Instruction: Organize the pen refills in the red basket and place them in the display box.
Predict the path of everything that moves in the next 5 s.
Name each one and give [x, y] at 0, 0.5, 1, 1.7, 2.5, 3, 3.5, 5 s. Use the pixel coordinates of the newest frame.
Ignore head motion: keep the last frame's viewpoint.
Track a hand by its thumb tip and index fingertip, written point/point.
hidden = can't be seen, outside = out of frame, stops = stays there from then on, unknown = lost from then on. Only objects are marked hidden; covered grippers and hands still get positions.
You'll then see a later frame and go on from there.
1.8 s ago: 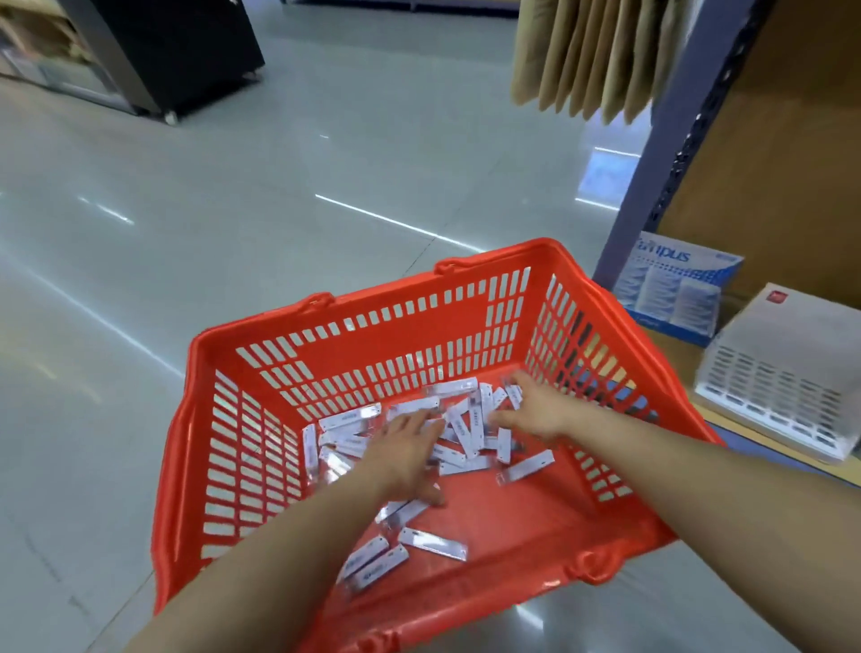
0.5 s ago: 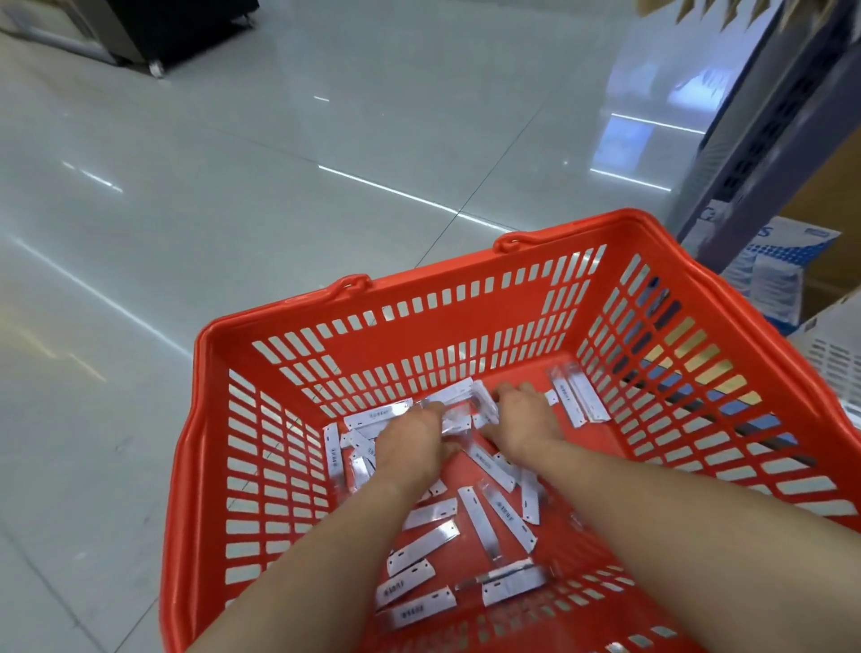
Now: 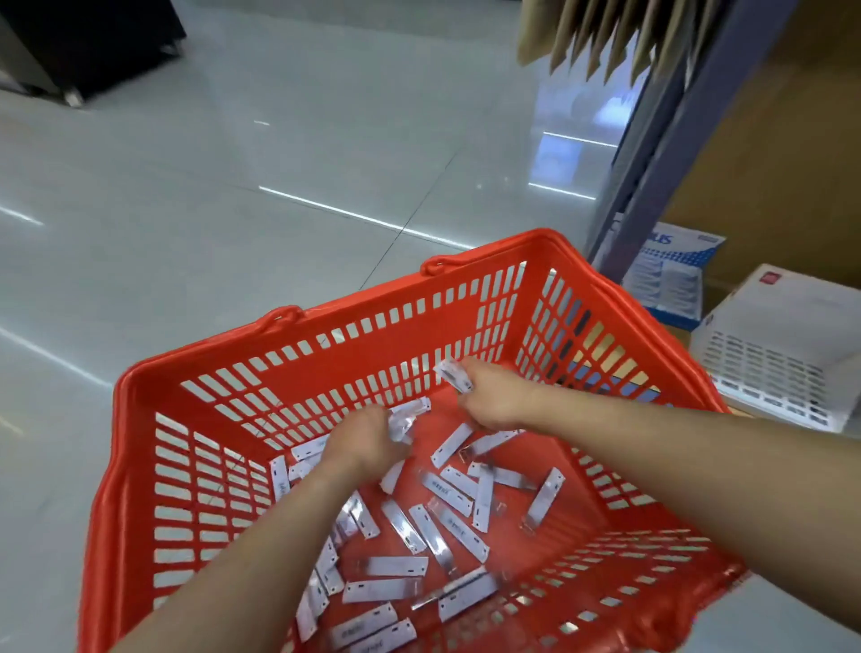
white slotted display box: [787, 353] [787, 353] [787, 353] [772, 353] [766, 393] [815, 378] stops
bunch of white refill cases: [402, 421] [644, 332] outside [728, 362] [687, 407] [759, 417] [754, 423] [690, 386]
small bunch of white refill cases: [455, 376] [726, 285] outside [860, 415] outside outside outside [813, 368]
white refill case: hidden hidden hidden hidden hidden outside outside [801, 359]
left hand: [413, 440]/[391, 436] [674, 337]/[683, 360] outside [737, 376]/[722, 381] [707, 415]/[693, 426] [793, 441]/[791, 429] [788, 438]/[789, 452] [712, 397]/[708, 400]
right hand: [461, 393]/[454, 378] [657, 334]/[676, 332] outside [842, 418]/[859, 431] outside [851, 401]/[836, 425] [810, 415]/[827, 412] [757, 359]/[771, 349]

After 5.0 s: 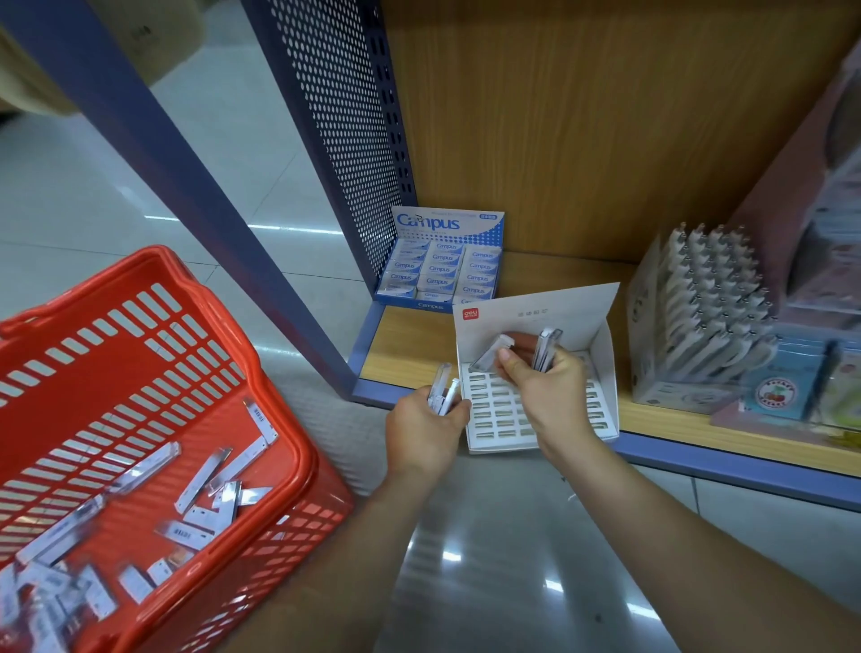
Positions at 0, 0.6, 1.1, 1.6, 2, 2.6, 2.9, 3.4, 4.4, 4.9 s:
bunch of white refill cases: [443, 390] [441, 376] [452, 334] [460, 331] [468, 333] [462, 353] [469, 348] [439, 370] [444, 425] [460, 427]
small bunch of white refill cases: [546, 350] [523, 346] [533, 346] [548, 358] [536, 371] [536, 398] [539, 402] [557, 437] hidden hidden
white refill case: [494, 353] [477, 351] stops
white refill case: hidden hidden hidden hidden [522, 354] [517, 355] [513, 358] [503, 398] [530, 329] [483, 354]
left hand: [467, 398]/[461, 403] [463, 384]/[459, 375] [471, 335]/[461, 330] [463, 331]/[458, 320] [474, 337]/[468, 318] [460, 361]/[475, 331] [467, 352]/[475, 346] [485, 367]/[489, 362] [471, 439]/[461, 439] [472, 440]/[470, 405]
right hand: [499, 349]/[502, 338] [482, 347]/[488, 344] [493, 351]/[494, 341] [530, 364]/[519, 361] [521, 367]/[516, 364] [510, 364]/[508, 368] [510, 370]/[501, 369] [508, 403]/[490, 401] [522, 338]/[524, 325] [485, 362]/[478, 345]

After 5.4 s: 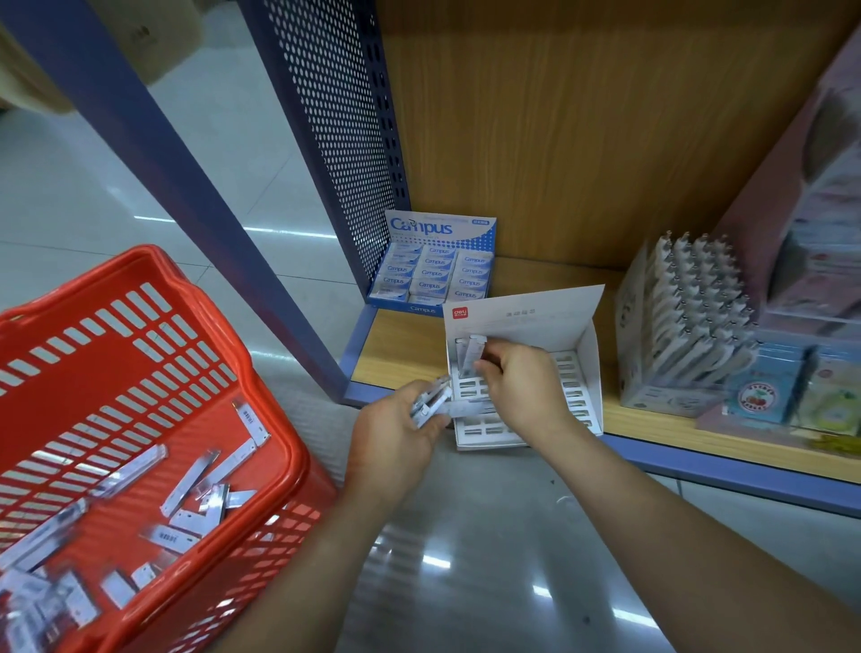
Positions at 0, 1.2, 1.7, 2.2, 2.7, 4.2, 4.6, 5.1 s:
bunch of white refill cases: [433, 401] [456, 378] [427, 390] [451, 430] [446, 415] [453, 353] [443, 351] [447, 370]
white refill case: hidden hidden [495, 377] [513, 403] [512, 407] [492, 345] [471, 361] [473, 360]
white refill case: hidden hidden hidden hidden hidden hidden [498, 346] [507, 396]
left hand: [446, 410]/[445, 381] [474, 407]/[475, 346] [467, 392]/[464, 390] [450, 374]/[478, 396] [444, 366]/[473, 370] [471, 362]/[476, 353] [473, 351]/[467, 355] [476, 365]/[474, 386]
right hand: [478, 360]/[472, 352] [484, 351]/[473, 341] [483, 375]/[479, 339] [498, 373]/[481, 368] [473, 416]/[472, 419] [481, 345]/[476, 345] [472, 349]/[479, 359] [503, 411]/[494, 408]

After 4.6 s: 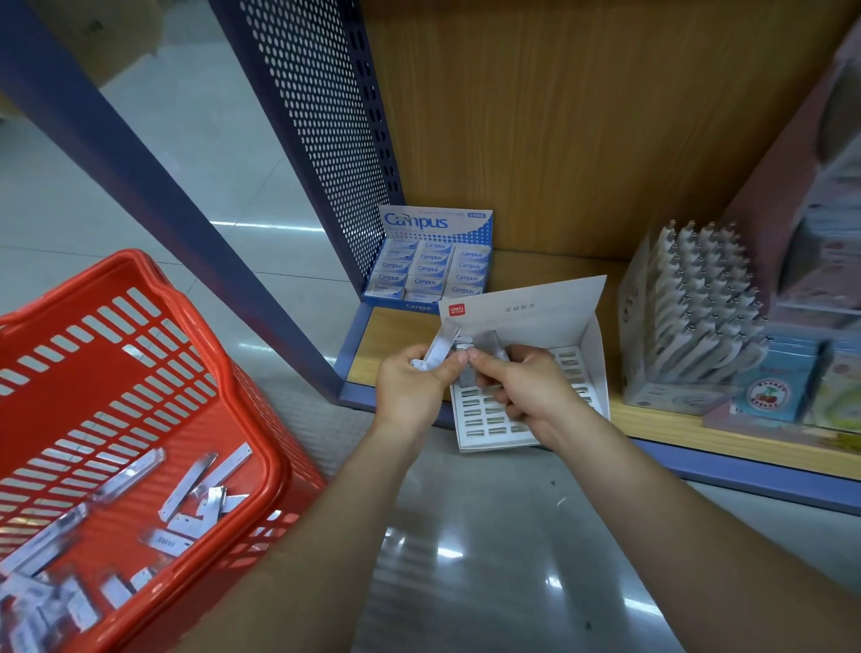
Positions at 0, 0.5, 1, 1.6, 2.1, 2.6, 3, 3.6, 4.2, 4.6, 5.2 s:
bunch of white refill cases: [436, 351] [438, 372] [421, 385] [432, 377] [447, 350] [441, 348] [440, 355] [431, 406] hidden hidden hidden
white refill case: [491, 346] [498, 401] [496, 381] [501, 359] [482, 361] [472, 370] stops
white refill case: hidden hidden hidden hidden hidden hidden hidden hidden [510, 404] [462, 417] [476, 452]
white refill case: hidden hidden hidden hidden hidden hidden hidden hidden [430, 449] [410, 430] [401, 443]
left hand: [467, 350]/[461, 354] [469, 366]/[466, 389] [446, 381]/[444, 401] [460, 379]/[465, 386] [478, 351]/[475, 348] [473, 353]/[469, 366] [466, 364]/[461, 375] [432, 368]/[460, 385] [494, 437]/[487, 394] [463, 407]/[460, 406] [457, 436]/[461, 418]
right hand: [467, 348]/[474, 358] [498, 414]/[489, 410] [502, 396]/[501, 361] [512, 350]/[512, 335] [487, 365]/[473, 350] [479, 365]/[471, 350] [472, 377]/[479, 365] [480, 353]/[486, 372] [515, 369]/[508, 373] [489, 391]/[475, 407] [483, 472]/[458, 476]

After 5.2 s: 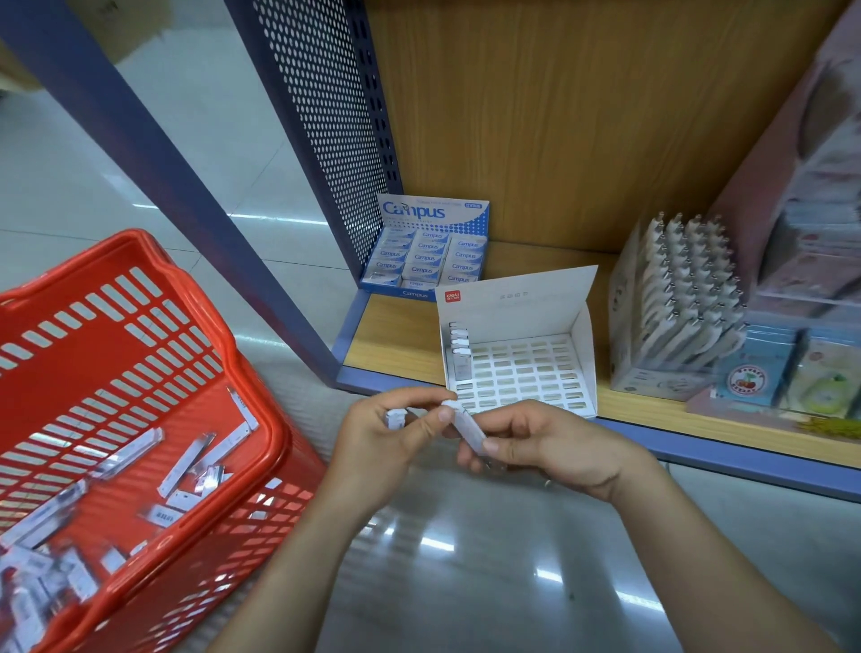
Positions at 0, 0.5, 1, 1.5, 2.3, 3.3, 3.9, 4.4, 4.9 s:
white refill case: [468, 428] [457, 369] [460, 377] [460, 373] stops
white refill case: [397, 419] [415, 372] [428, 383] [406, 364] [425, 402] [495, 382] [493, 329] [486, 332] [478, 332]
left hand: [450, 413]/[454, 397] [448, 362]/[451, 351] [458, 372]/[461, 360] [450, 353]/[452, 353] [401, 339]/[431, 348] [466, 341]/[480, 324] [466, 351]/[474, 313] [462, 344]/[485, 306] [452, 338]/[451, 314]
right hand: [474, 447]/[450, 450] [509, 377]/[495, 363] [484, 362]/[474, 361] [464, 356]/[471, 370] [449, 424]/[439, 416] [494, 384]/[473, 383] [491, 338]/[483, 330] [491, 330]/[488, 328] [476, 315]/[479, 327]

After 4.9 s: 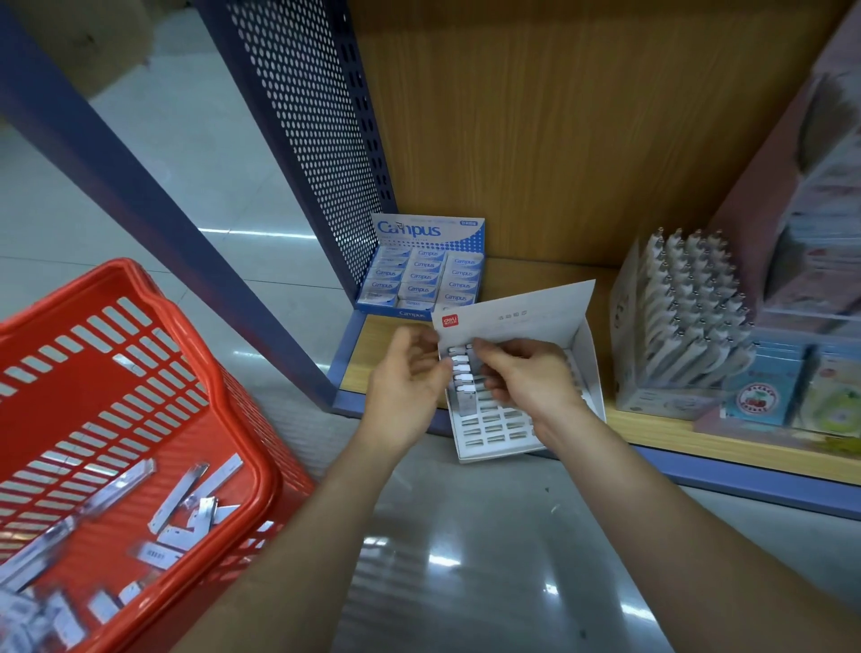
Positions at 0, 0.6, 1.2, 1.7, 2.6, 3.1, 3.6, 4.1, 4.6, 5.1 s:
handful of white refill cases: hidden hidden hidden hidden hidden hidden hidden [145, 536] [144, 554] [151, 561]
handful of white refill cases: hidden hidden hidden hidden hidden hidden hidden [192, 493] [159, 496] [145, 468]
left hand: [450, 361]/[448, 338] [459, 358]/[454, 339] [450, 338]/[445, 334] [136, 349]/[193, 360] [162, 609]/[179, 527] [151, 577]/[132, 495] [147, 575]/[153, 489] [139, 561]/[134, 508] [150, 561]/[135, 533] [148, 583]/[148, 568]
right hand: [474, 337]/[478, 350] [478, 334]/[485, 350] [517, 331]/[506, 357] [271, 297]/[275, 330] [172, 537]/[221, 499] [187, 507]/[170, 454] [195, 488]/[179, 456] [178, 491]/[191, 503] [151, 530]/[187, 489] [150, 485]/[157, 495]

